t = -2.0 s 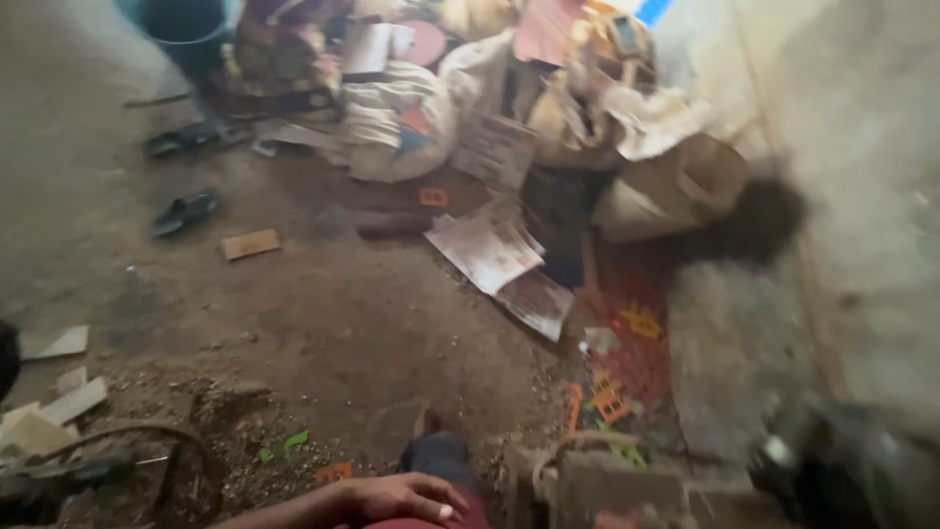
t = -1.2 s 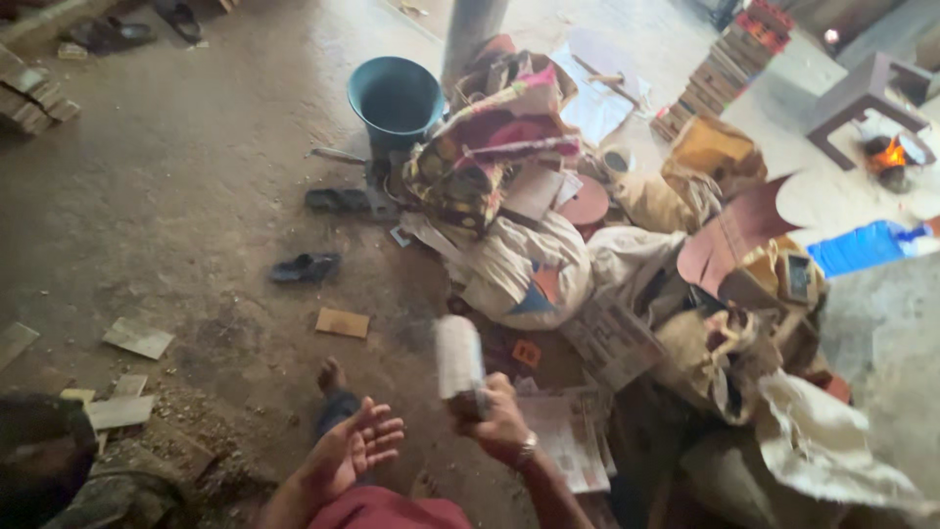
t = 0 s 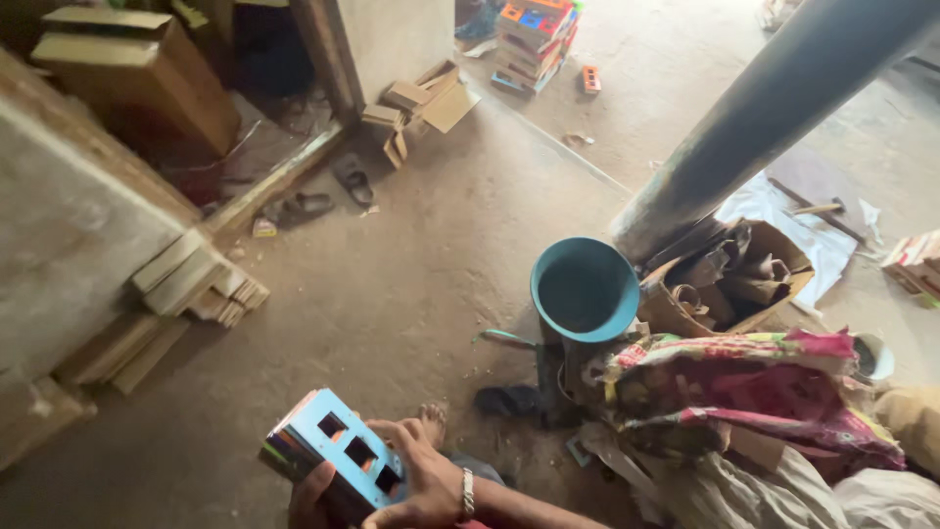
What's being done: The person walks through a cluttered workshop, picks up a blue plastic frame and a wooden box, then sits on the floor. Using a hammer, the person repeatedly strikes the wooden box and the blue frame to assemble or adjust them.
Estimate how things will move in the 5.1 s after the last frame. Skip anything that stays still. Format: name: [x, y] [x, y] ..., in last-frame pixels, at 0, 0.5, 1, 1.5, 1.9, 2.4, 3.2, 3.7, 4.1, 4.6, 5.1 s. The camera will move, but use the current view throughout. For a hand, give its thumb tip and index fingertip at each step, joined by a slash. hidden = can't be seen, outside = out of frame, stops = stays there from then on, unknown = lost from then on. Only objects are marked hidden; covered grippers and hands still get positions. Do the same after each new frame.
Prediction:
stack of coloured plastic frames with blue top: [338, 456] [393, 303] [479, 196] [542, 129] [595, 125] [665, 160] [684, 224] [683, 236] [702, 214] [718, 192] hidden
left hand: [323, 468]/[339, 423] [385, 252]/[397, 236] [481, 95]/[489, 90] [586, 18]/[586, 20] [632, 6]/[634, 26] [638, 34]/[630, 46] [638, 101]/[642, 91] [653, 96]/[656, 91] [690, 92]/[684, 94] [714, 83]/[701, 86] [740, 47]/[727, 53]
right hand: outside/[375, 434] [385, 299]/[407, 232] [460, 126]/[494, 93] [565, 45]/[590, 32] [624, 26]/[640, 35] [699, 51]/[709, 68] [728, 151]/[764, 155] [717, 150]/[761, 155] [745, 109]/[763, 129] [771, 83]/[771, 95] [827, 68]/[821, 80]

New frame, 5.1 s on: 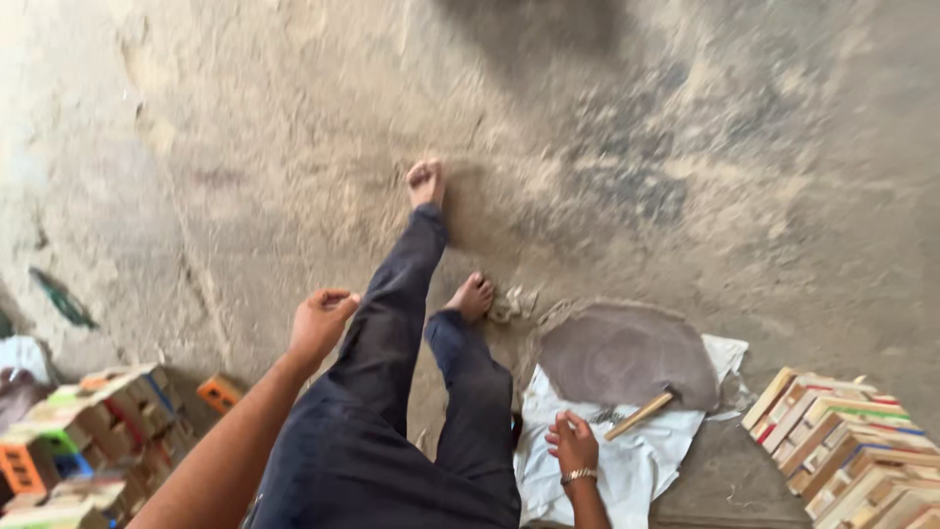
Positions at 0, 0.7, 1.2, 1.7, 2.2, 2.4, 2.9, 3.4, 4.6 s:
stack of wooden boxes: hidden outside outside outside [611, 241] [562, 324] [465, 347] [492, 346] [492, 346]
left hand: [361, 298]/[349, 296] [430, 68]/[410, 70] outside outside [612, 226]/[589, 196] [566, 317]/[546, 287] [477, 354]/[480, 314] [568, 223]/[569, 196] [639, 434]/[642, 414]
right hand: [552, 388]/[554, 388] [608, 63]/[613, 83] unknown

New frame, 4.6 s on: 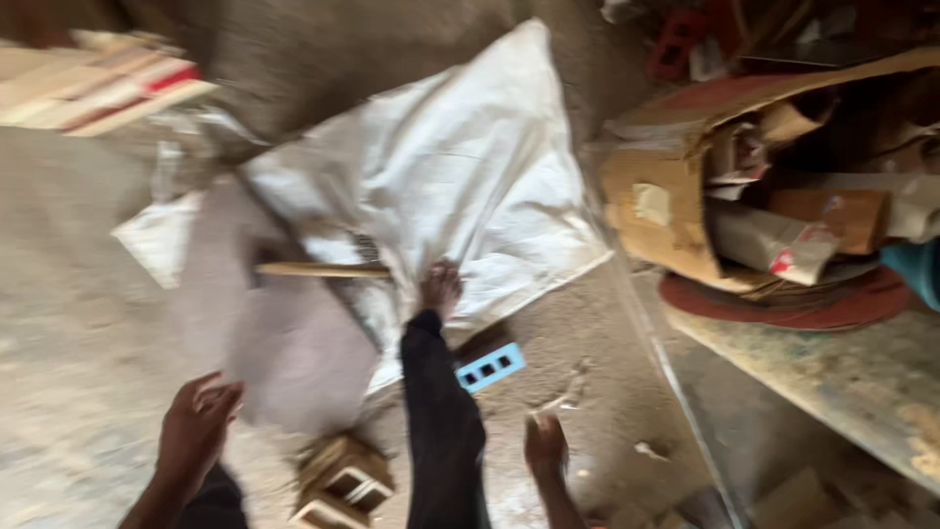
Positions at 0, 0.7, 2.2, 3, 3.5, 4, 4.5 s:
hammer with wooden handle: [316, 269] [316, 269] [316, 269] [316, 269] [316, 269] [282, 246] [289, 229]
left hand: [258, 381]/[246, 365] [374, 144]/[329, 168] [413, 319]/[411, 328] [436, 329]/[410, 349] [412, 286]/[370, 284] [382, 282]/[366, 296] [327, 465]/[313, 469]
right hand: [510, 401]/[529, 396] [456, 98]/[458, 45] outside [415, 77]/[424, 57] [204, 51]/[158, 11] [308, 244]/[279, 217] [316, 233]/[318, 220]

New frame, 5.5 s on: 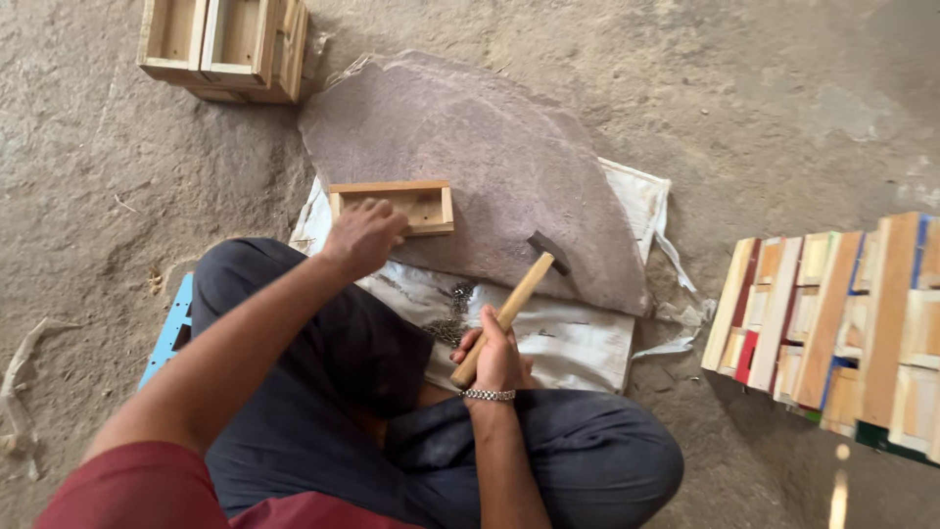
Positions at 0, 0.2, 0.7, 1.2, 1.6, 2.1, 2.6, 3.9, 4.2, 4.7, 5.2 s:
small open wooden box: [391, 209] [393, 206] [399, 208] [403, 206] [404, 203] [452, 214] [446, 208] [426, 196] [430, 196] [435, 184] [374, 214]
hammer with wooden handle: [508, 312] [508, 307] [501, 313] [500, 274] [492, 334] [417, 258] [507, 307] [441, 252] [429, 244] [516, 274] [533, 277]
left hand: [397, 240]/[402, 222] [390, 201]/[389, 185] [395, 210]/[395, 199] [402, 211]/[400, 203] [368, 214]/[366, 183] [431, 229]/[424, 201] [415, 226]/[408, 212] [455, 227]/[407, 180] [464, 227]/[412, 175] [454, 225]/[430, 161] [252, 208]/[215, 178]
right hand: [489, 308]/[483, 313] [502, 297]/[491, 300] [477, 319]/[521, 289] [481, 316]/[515, 271] [473, 344]/[508, 297] [412, 315]/[431, 289] [482, 330]/[535, 289] [432, 314]/[464, 267] [423, 316]/[450, 265] [488, 303]/[550, 262] [513, 285]/[549, 261]

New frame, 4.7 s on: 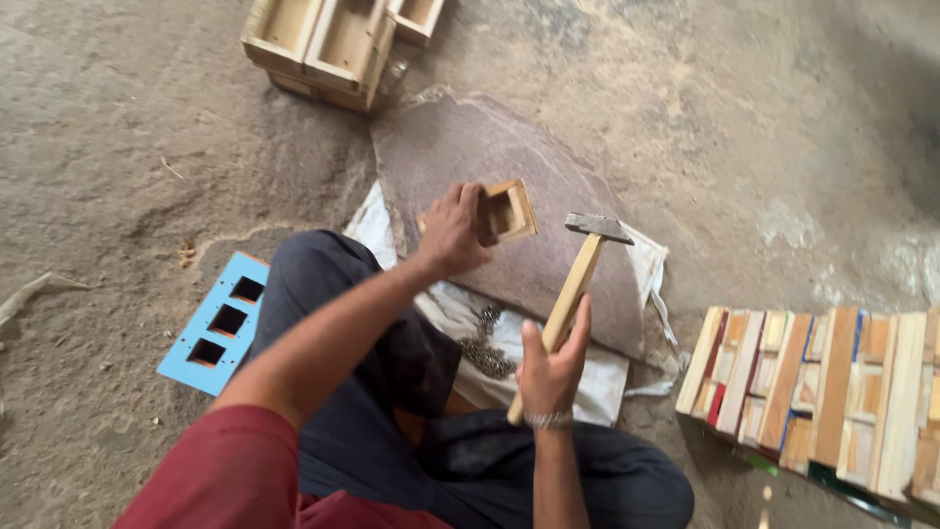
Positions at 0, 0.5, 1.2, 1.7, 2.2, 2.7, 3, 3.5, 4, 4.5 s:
blue plastic frame with three square holes: hidden hidden [222, 313] [460, 226] [469, 234] [473, 238] [473, 241] [477, 235] stops
small open wooden box: [492, 215] [452, 232] [452, 232] [452, 232] [454, 233] [469, 244] [471, 248] [476, 243] stops
hammer with wooden handle: [566, 306] [543, 311] [539, 318] [542, 313] [537, 317] [537, 317] [537, 317] [537, 317] [537, 317] [559, 318]
left hand: [488, 252]/[481, 192] [319, 201]/[293, 166] [242, 331]/[186, 283] [460, 263]/[491, 190] [439, 252]/[422, 231] [437, 265]/[422, 185] [413, 254]/[439, 185] [419, 243]/[441, 196] [471, 329]/[471, 320] [484, 371]/[481, 369]
right hand: [528, 327]/[583, 300] [521, 315]/[552, 299] [510, 320]/[555, 309] [508, 324]/[561, 313] [500, 256]/[559, 234] [482, 279]/[540, 232] [504, 292]/[522, 218] [508, 282]/[519, 206] [513, 348]/[569, 318] [558, 350]/[559, 329]

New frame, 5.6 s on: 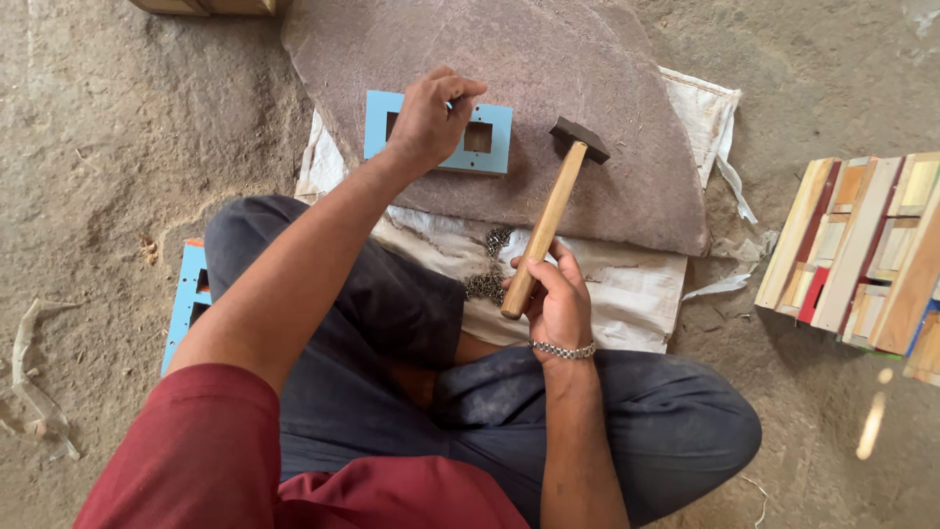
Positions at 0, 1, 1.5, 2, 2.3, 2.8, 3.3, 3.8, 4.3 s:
hammer with wooden handle: [549, 220] [557, 224] [526, 182] [519, 174] [526, 172] [534, 137] [514, 165] [527, 183] [580, 243]
left hand: [478, 91]/[491, 77] [491, 115]/[494, 106] [488, 103]/[497, 84] [490, 111]/[489, 59] [489, 113]/[485, 60] [474, 111]/[471, 54] [472, 104]/[473, 67] [471, 105]/[474, 70] [399, 167]/[407, 66]
right hand: [535, 260]/[536, 236] [567, 236]/[553, 232] [520, 254]/[555, 207] [517, 245]/[546, 197] [522, 241]/[554, 194] [540, 237]/[580, 184] [517, 239]/[545, 196] [526, 256]/[556, 212] [570, 256]/[604, 229]

